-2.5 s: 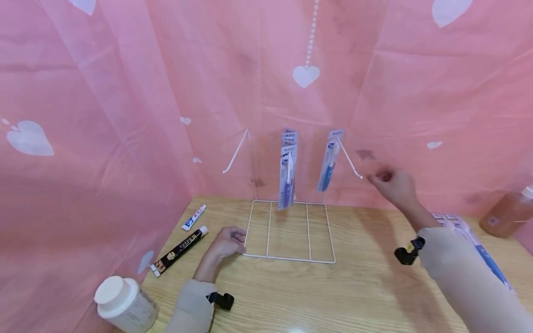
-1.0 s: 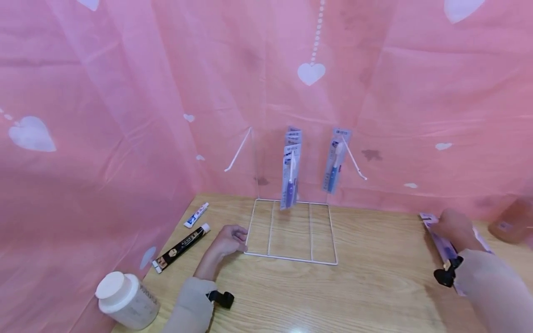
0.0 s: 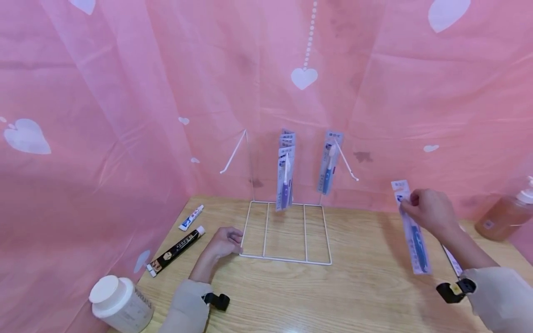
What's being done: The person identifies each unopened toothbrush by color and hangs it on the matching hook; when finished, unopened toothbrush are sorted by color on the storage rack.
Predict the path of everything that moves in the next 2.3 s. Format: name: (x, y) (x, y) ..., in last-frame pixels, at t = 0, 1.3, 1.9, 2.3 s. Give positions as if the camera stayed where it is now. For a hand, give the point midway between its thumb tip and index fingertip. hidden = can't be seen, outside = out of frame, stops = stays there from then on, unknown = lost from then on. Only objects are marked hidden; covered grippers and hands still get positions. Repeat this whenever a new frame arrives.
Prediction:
packaged blue toothbrush: (413, 229) (369, 218) (349, 198) (335, 179)
right hand: (415, 205) (376, 200) (358, 182) (349, 168)

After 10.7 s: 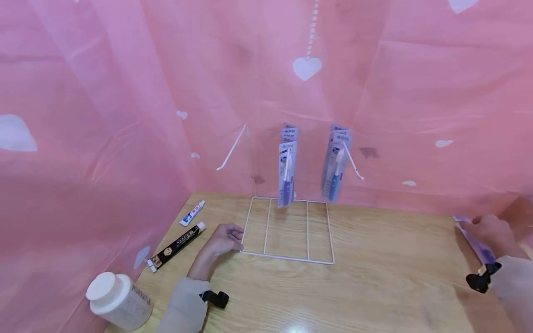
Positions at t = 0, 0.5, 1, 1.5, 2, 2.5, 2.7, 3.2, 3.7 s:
packaged blue toothbrush: hidden hidden hidden (460, 230) (421, 215) (390, 215) (377, 216) (357, 204) (338, 177)

